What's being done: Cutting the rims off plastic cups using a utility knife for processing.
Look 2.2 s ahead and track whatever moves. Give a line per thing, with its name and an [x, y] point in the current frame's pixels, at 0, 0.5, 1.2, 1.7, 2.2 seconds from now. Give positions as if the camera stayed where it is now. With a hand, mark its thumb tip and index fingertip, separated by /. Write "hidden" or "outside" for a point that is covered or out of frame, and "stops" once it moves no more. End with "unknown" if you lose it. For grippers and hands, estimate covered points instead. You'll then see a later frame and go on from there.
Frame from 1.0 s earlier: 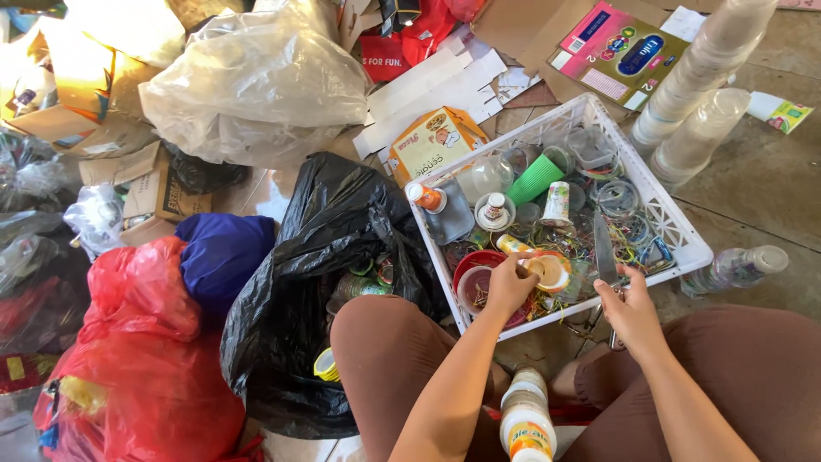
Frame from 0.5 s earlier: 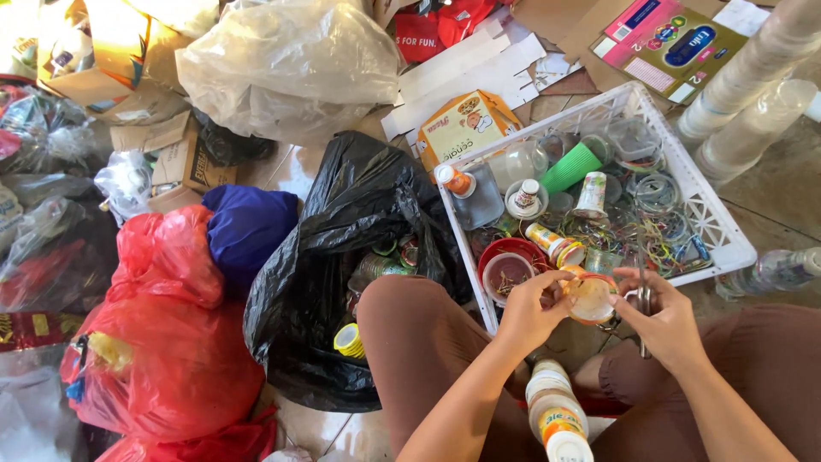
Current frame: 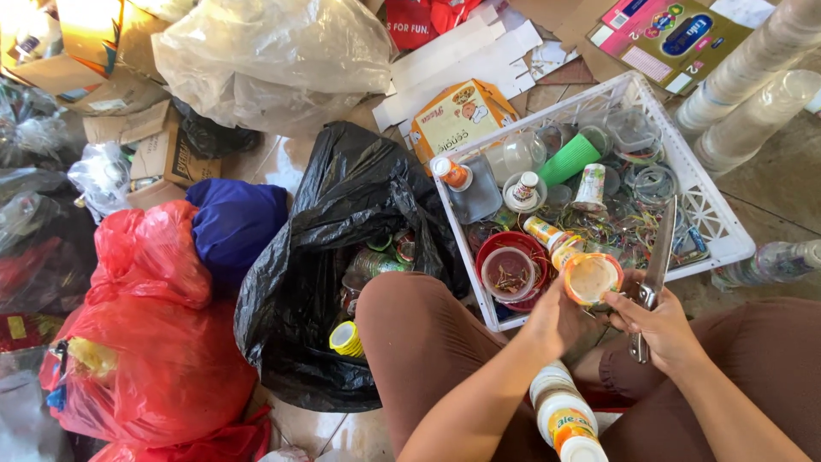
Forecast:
orange and white plastic cup: [590, 278] [516, 240] stops
metal utility knife: [652, 280] [603, 278] [590, 277] [585, 285] [582, 286]
left hand: [568, 270]/[595, 267] [509, 243]/[521, 239] [512, 242]/[516, 240] [509, 242]/[515, 244] [504, 241]/[515, 245]
right hand: [614, 300]/[622, 279] [615, 296]/[615, 274] [613, 300]/[598, 270] [608, 307]/[593, 275] [609, 309]/[593, 278]

